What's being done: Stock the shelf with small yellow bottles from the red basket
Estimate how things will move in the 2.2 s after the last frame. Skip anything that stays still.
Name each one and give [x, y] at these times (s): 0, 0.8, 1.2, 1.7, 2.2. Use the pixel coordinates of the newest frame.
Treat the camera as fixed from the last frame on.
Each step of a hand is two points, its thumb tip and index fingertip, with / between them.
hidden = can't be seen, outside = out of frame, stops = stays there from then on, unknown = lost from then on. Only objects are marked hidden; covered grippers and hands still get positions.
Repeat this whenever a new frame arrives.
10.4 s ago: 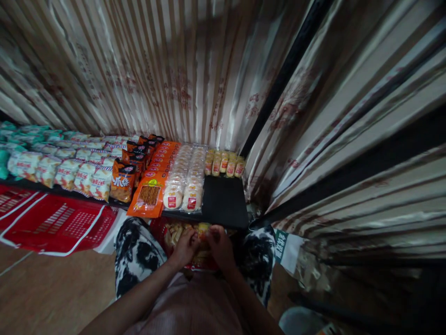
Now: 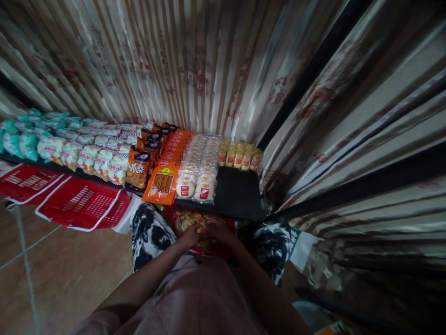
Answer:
small yellow snack pack with red label: [201, 230] [220, 220] [226, 212] [231, 201] [231, 197]
left hand: [204, 234]/[205, 229] [220, 228]/[214, 227] [223, 220]/[219, 220] [227, 208]/[226, 207] [229, 206]/[230, 198]
right hand: [205, 227]/[206, 227] [224, 221]/[224, 217] [229, 212]/[229, 206] [233, 210]/[233, 205] [235, 202]/[235, 199]

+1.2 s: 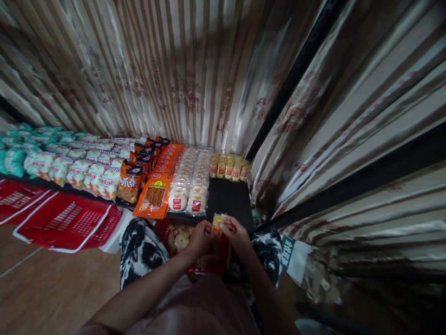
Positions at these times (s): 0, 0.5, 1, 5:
small yellow snack pack with red label: [218, 224] [223, 212] [223, 208] [213, 174]
left hand: [215, 233]/[211, 233] [219, 220]/[218, 218] [220, 218]/[222, 209] unknown
right hand: [220, 224]/[221, 218] [224, 222]/[225, 216] [226, 214]/[226, 210] unknown

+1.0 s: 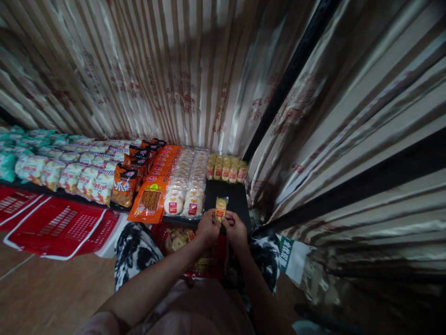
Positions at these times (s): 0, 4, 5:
small yellow snack pack with red label: [220, 210] [210, 176] [210, 176]

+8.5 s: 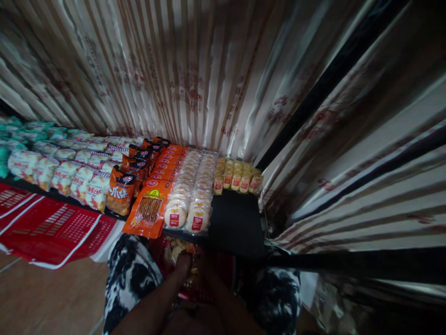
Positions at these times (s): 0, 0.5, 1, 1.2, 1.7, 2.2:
small yellow snack pack with red label: hidden hidden [195, 257] [202, 258] [217, 259] [227, 249]

